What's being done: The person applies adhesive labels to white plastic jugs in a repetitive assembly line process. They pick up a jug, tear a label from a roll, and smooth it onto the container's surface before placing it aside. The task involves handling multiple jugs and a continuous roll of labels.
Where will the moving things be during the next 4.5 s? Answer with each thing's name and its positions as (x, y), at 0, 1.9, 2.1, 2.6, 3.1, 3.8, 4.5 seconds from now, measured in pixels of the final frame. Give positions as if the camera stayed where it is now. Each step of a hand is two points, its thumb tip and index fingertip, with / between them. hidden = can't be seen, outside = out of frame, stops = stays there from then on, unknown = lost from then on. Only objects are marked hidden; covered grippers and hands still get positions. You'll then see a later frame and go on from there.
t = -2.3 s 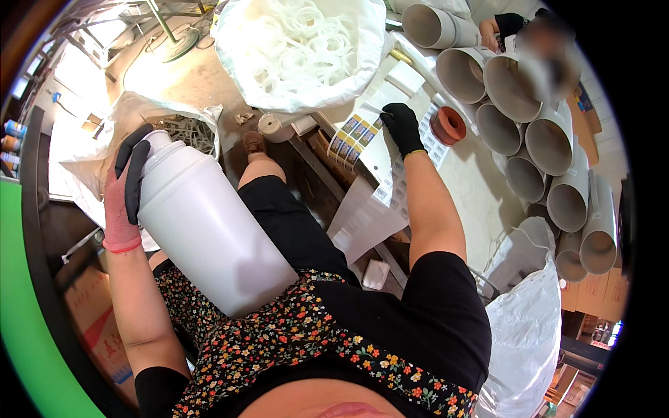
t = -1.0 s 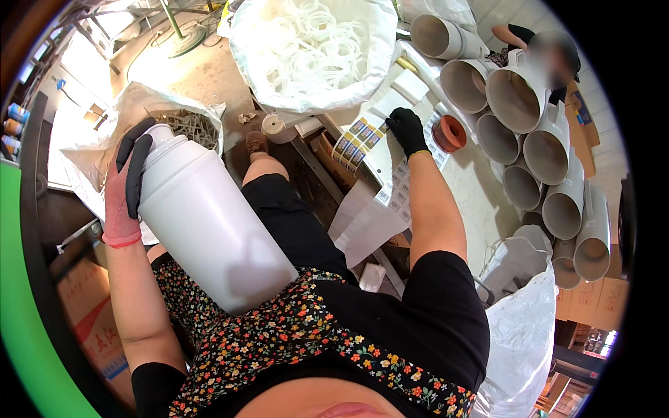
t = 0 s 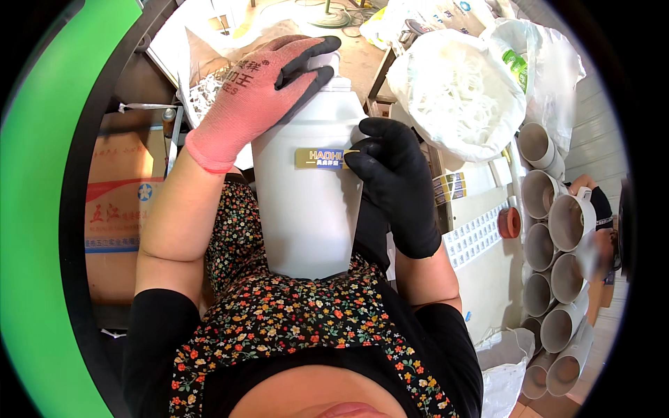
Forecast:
white plastic jug: (308, 178) (356, 200) (314, 223) (321, 244) (340, 219) (328, 248) (282, 224)
gold and blue label: (322, 159) hidden hidden (294, 170) hidden hidden hidden
grey curved plastic handle: hidden (497, 132) (390, 31) (296, 49) (356, 43) (378, 57) (189, 89)
left hand: (308, 80)/(323, 45) (284, 237)/(260, 135) (256, 284)/(213, 193) (270, 299)/(261, 259) (249, 141)/(227, 95) (301, 185)/(305, 156) (268, 128)/(283, 115)
right hand: (351, 161)/(360, 127) (465, 194)/(483, 169) (431, 106)/(411, 88) (339, 160)/(323, 140) (396, 143)/(378, 132) (377, 188)/(355, 178) (376, 191)/(370, 171)

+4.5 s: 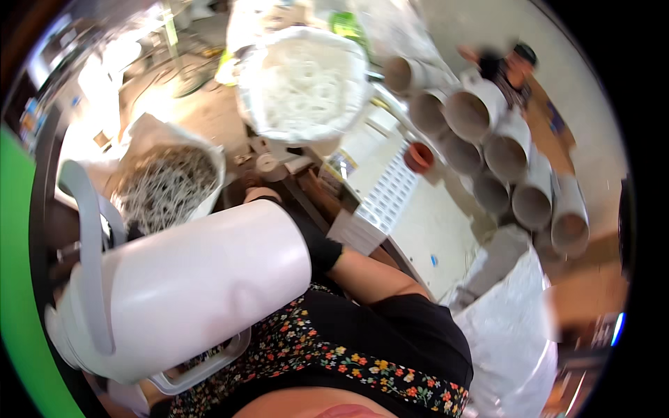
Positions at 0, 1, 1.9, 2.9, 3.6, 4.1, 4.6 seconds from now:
white plastic jug: (183, 287) (442, 68) (429, 73) stops
left hand: (144, 224)/(152, 208) (192, 241)/(203, 237) (209, 241)/(220, 238) (329, 205)/(341, 184) (335, 206)/(344, 186) (335, 203)/(344, 184) (331, 200)/(338, 181)
right hand: (253, 220)/(241, 207) (418, 85)/(428, 86) (382, 136)/(390, 109) (383, 132)/(387, 108) (379, 134)/(380, 104) (366, 152)/(364, 141) (377, 140)/(374, 132)

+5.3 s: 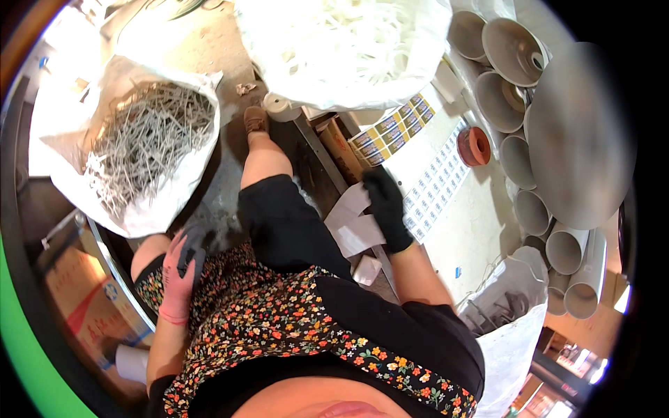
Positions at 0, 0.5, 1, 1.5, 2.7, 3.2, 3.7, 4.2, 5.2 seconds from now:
white plastic jug: (133, 363) (133, 363) (133, 363) (155, 371) (120, 312) (152, 368) (157, 344) (188, 342) (100, 258)
strip of gold and blue labels: (392, 131) (382, 133) hidden hidden (376, 154) stops
thin plastic sprue: hidden hidden hidden hidden hidden (83, 409) outside (175, 372) hidden
left hand: (193, 260)/(188, 235) (168, 297)/(159, 277) (150, 325)/(139, 315) (177, 385)/(177, 382) (154, 361)/(142, 347) (116, 413)/outside outside/(80, 378) (223, 370)/(135, 348) (138, 291)/(59, 281)
right hand: (365, 184)/(366, 173) (345, 170)/(348, 156) (392, 158)/(382, 147) (404, 127)/(395, 120) (289, 205)/(288, 181) (271, 261)/(246, 243) (226, 256)/(224, 222) (219, 379)/(200, 374) (271, 164)/(263, 146)

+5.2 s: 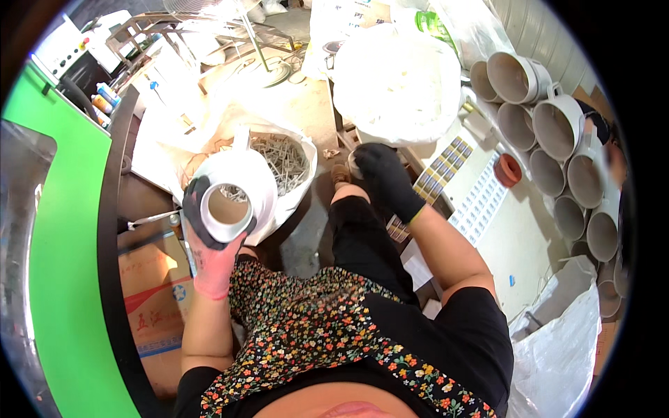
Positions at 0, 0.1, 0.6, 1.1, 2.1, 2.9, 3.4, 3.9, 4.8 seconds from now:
white plastic jug: (235, 190) (245, 198) (297, 246) (286, 251) (287, 256) (321, 238) (301, 262) (260, 237) (261, 238)
translucent white ring: hidden hidden (345, 157) (295, 243) hidden hidden hidden hidden hidden
left hand: (255, 222)/(200, 182) (257, 236)/(207, 195) (297, 274)/(273, 230) (297, 280)/(266, 234) (322, 293)/(314, 232) (348, 288)/(368, 237) (283, 218)/(282, 220) (205, 180)/(219, 182) (203, 172)/(209, 161)
right hand: (360, 170)/(356, 157) (383, 130)/(382, 124) (356, 161)/(351, 150) (309, 252)/(299, 234) (339, 289)/(331, 282) (353, 278)/(346, 278) (399, 264)/(393, 253) (456, 226)/(459, 219) (265, 190)/(261, 135)

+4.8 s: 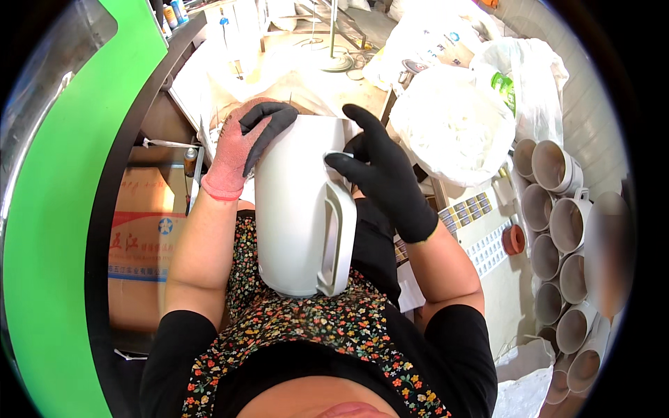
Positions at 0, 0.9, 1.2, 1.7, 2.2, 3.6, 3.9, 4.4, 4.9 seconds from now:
white plastic jug: (303, 204) (327, 205) (334, 204) (344, 203) (338, 201) (302, 192) (329, 172) (330, 191) (340, 186)
strip of gold and blue labels: (457, 216) (457, 216) (457, 216) (443, 221) (450, 214) stops
white woven sack of handles: (523, 378) (523, 378) (523, 378) (523, 378) (523, 378) (523, 378) (523, 378) (517, 410) outside
left hand: (277, 117)/(286, 110) (318, 121)/(323, 115) (328, 122)/(330, 118) (339, 125)/(341, 121) (329, 123)/(331, 116) (180, 145)/(205, 100) (257, 116)/(249, 82) (308, 161)/(300, 123) (320, 143)/(313, 113)
right hand: (332, 162)/(348, 112) (362, 214)/(359, 201) (480, 200)/(484, 196) (481, 198)/(485, 195) (475, 200)/(478, 202) (373, 173)/(372, 157) (334, 231)/(342, 198) (520, 357)/(525, 354) outside

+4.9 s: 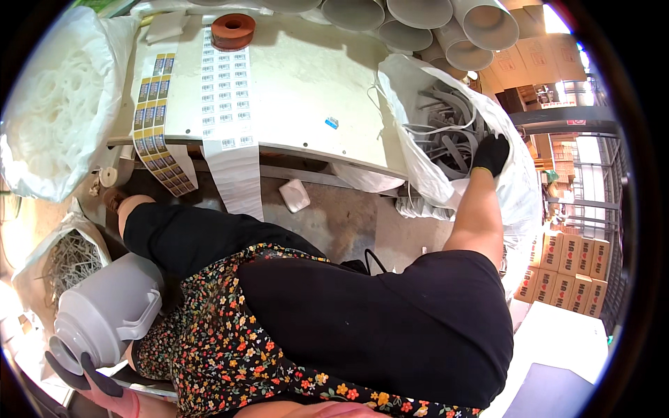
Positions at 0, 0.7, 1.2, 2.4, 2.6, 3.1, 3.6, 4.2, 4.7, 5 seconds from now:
white plastic jug: (108, 311) (113, 320) (113, 323) (115, 321) (114, 338) (121, 348) (120, 347) (134, 366) (153, 399) (148, 403)
bunch of grey plastic handles: (450, 131) (450, 131) (422, 138) (391, 97) (375, 66) (349, 69) (348, 78) stops
grey curved plastic handle: hidden hidden hidden hidden hidden hidden (370, 55) (209, 6) (71, 331) outside
left hand: (77, 357)/(54, 353) (87, 366)/(66, 362) (89, 367)/(68, 359) (94, 362)/(67, 357) (101, 376)/(76, 374) (111, 387)/(83, 386) (111, 385)/(82, 385) (142, 406)/(106, 414) (178, 412)/outside (177, 410)/outside
right hand: (489, 132)/(495, 134) (470, 160)/(472, 159) (445, 157)/(446, 158) (412, 109)/(411, 112) (366, 74)/(366, 78) (328, 78)/(330, 80) (392, 73)/(397, 56) (250, 104)/(248, 76) (160, 335)/(153, 329) (194, 393)/(172, 399)

